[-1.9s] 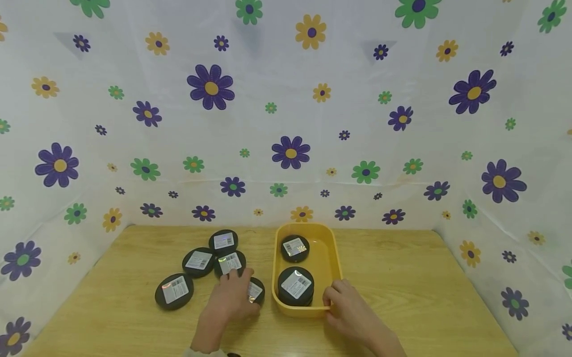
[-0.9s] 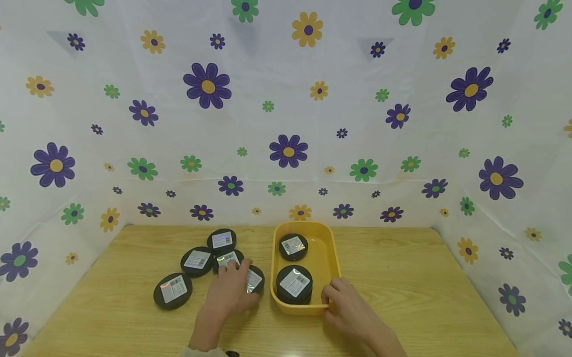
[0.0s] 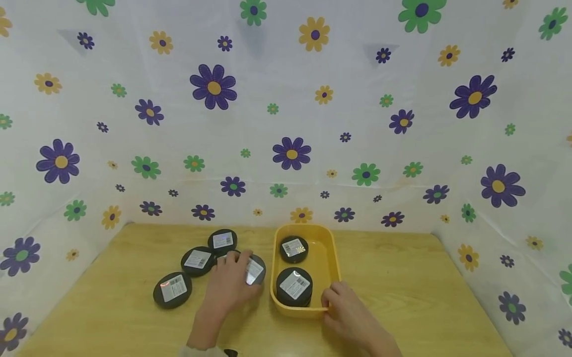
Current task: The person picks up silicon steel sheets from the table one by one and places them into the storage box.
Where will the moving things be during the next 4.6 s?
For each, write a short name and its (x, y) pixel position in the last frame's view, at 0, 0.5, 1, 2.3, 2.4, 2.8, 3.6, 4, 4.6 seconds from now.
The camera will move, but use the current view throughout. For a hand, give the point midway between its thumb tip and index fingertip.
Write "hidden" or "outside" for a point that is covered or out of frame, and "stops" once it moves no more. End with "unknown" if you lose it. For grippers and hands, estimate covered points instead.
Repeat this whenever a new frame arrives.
black round steel sheet with white label: (250, 270) (250, 259) (265, 240) (294, 242) stops
left hand: (248, 262) (249, 250) (261, 234) (290, 236) (290, 236) (291, 237) (292, 238) stops

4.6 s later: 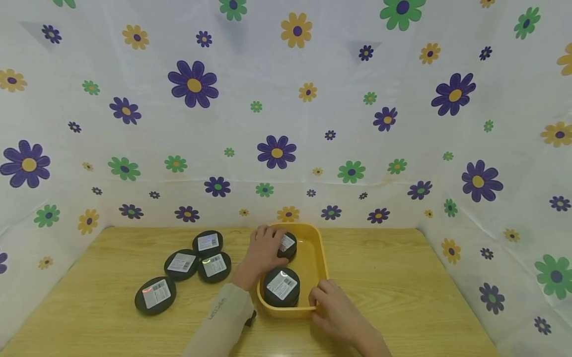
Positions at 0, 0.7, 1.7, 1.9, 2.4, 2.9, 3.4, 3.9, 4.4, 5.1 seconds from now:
left hand: (278, 242) (276, 240) (251, 239) (237, 242) (221, 252) (217, 257) (215, 258) (215, 259) (214, 259) (210, 259)

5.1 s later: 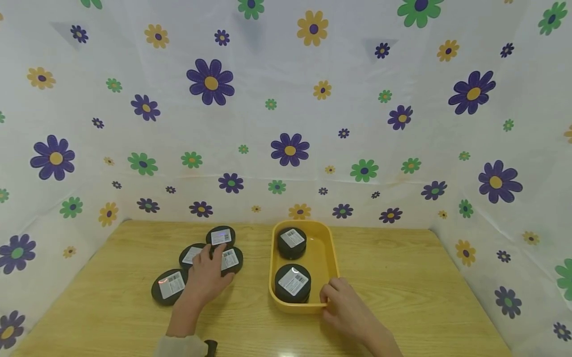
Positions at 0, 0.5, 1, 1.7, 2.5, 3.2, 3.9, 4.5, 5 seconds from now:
black round steel sheet with white label: (227, 260) (227, 260) (228, 259) (228, 260) (233, 260) (233, 261) (238, 263) stops
left hand: (223, 254) (224, 256) (226, 255) (225, 254) (229, 255) (232, 254) stops

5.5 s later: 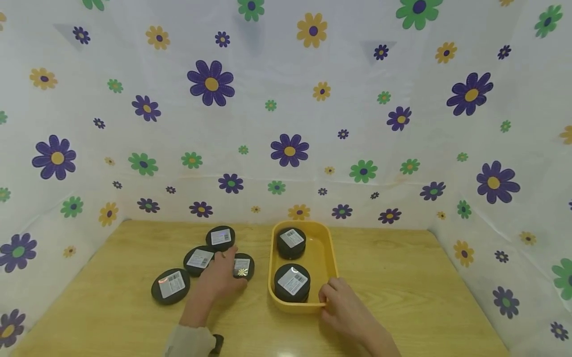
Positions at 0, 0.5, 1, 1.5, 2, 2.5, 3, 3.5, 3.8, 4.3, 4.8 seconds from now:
black round steel sheet with white label: (239, 267) (242, 268) (243, 258) (247, 246) (260, 239) (280, 236) (289, 237) stops
left hand: (235, 258) (237, 258) (238, 249) (242, 241) (254, 234) (273, 232) (281, 233) stops

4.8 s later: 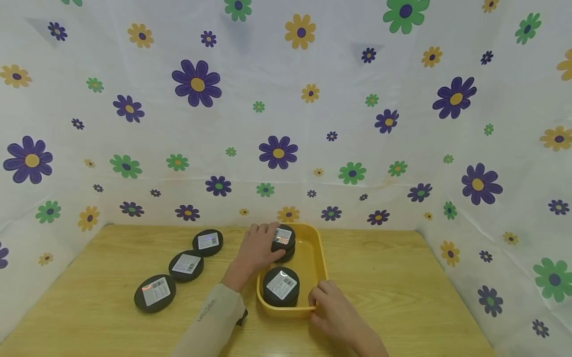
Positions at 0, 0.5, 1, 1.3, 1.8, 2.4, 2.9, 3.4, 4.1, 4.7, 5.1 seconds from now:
left hand: (273, 233) (272, 234) (259, 234) (240, 237) (209, 249) (157, 262) (144, 278) (144, 283) (157, 278) stops

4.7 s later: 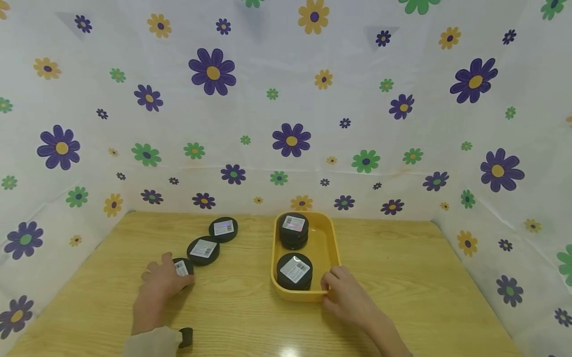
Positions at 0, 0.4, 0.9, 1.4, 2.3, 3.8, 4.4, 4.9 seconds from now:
black round steel sheet with white label: (176, 273) (176, 273) (176, 275) (177, 275) (186, 265) (244, 253) (267, 241) (296, 235)
left hand: (179, 261) (179, 262) (179, 266) (179, 266) (186, 257) (241, 244) (266, 235) (292, 229)

